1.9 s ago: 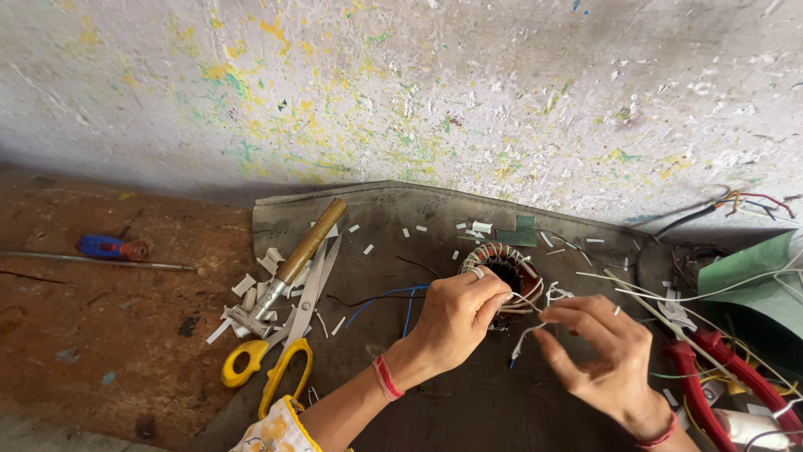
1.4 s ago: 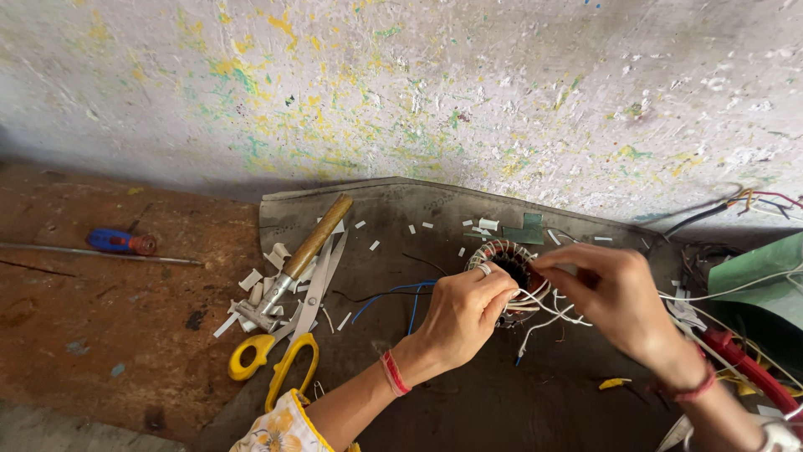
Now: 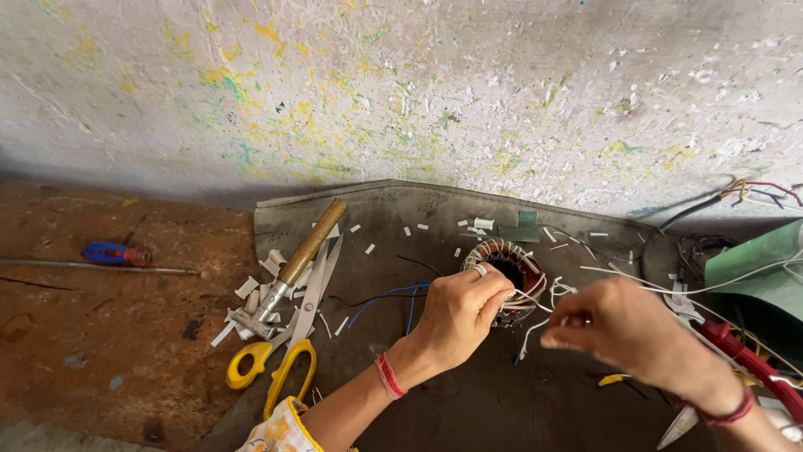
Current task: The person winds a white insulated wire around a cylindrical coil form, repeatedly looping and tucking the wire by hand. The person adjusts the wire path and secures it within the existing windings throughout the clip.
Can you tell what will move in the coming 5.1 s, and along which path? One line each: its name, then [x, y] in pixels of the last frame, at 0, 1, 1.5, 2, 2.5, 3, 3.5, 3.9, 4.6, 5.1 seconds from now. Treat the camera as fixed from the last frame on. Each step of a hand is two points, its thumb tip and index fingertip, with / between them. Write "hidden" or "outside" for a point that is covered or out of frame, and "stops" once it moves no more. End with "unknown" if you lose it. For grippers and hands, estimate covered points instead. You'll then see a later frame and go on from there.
white insulated wire: [547, 308] [549, 295] [550, 295] [545, 306] [544, 306] [539, 310] [538, 304] [532, 291] [522, 311] [526, 311]
right hand: [539, 340]/[550, 323] [509, 346]/[522, 333] [513, 329]/[533, 323] [525, 273]/[516, 261] [514, 281]/[521, 283] [505, 279]/[493, 271] [544, 205]/[546, 202] [699, 170]/[693, 157] [533, 266]/[523, 261] [532, 268]/[529, 262]

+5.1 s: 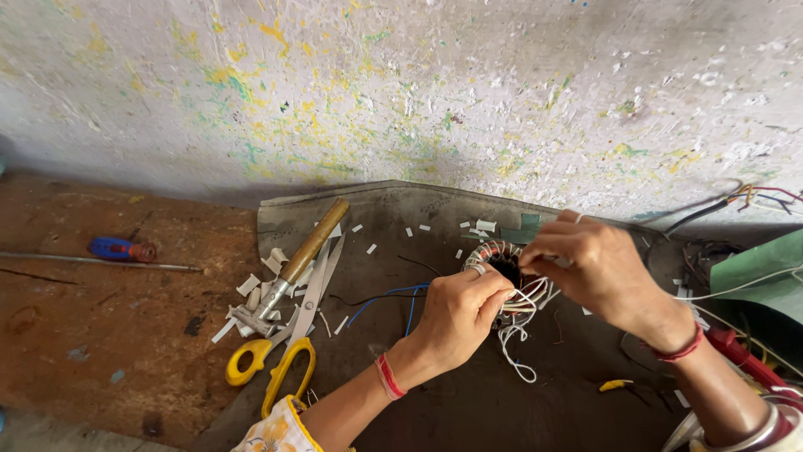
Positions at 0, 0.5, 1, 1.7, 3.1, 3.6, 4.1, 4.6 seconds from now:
white insulated wire: [524, 311] [518, 314] [517, 314] [546, 293] [574, 252] [554, 281] [549, 289] [531, 312]
right hand: [531, 269]/[529, 262] [531, 283]/[520, 274] [542, 322]/[523, 300] [575, 244]/[568, 251] [656, 179]/[648, 199] [559, 289]/[552, 256] [540, 296]/[543, 285] [536, 344]/[542, 329]

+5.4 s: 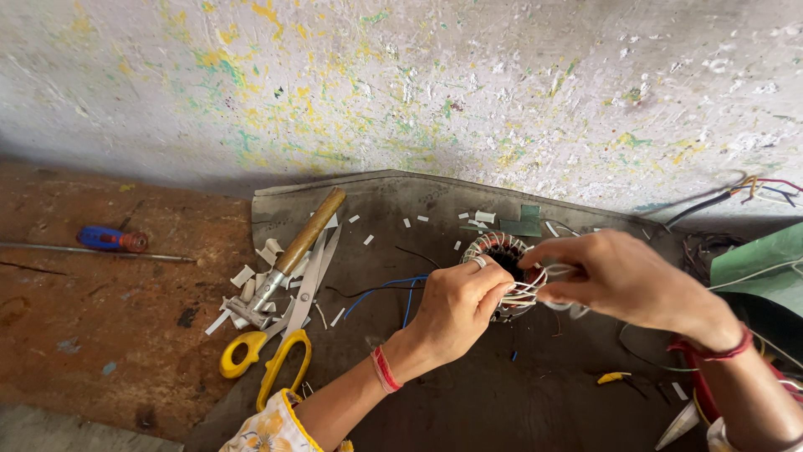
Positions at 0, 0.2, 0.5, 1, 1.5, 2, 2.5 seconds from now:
white insulated wire: [537, 289] [541, 298] [538, 301] [542, 298] [534, 309] [558, 302] [577, 294]
left hand: [506, 283]/[506, 284] [507, 283]/[506, 285] [508, 283]/[508, 282] [507, 284]/[506, 283] [509, 286]/[507, 282] [508, 285]/[506, 284] [519, 294]/[519, 286]
right hand: [548, 295]/[541, 273] [530, 302]/[529, 287] [538, 316]/[541, 309] [531, 303]/[536, 291] [544, 327]/[558, 320] [560, 296]/[580, 306] [598, 271]/[570, 259]

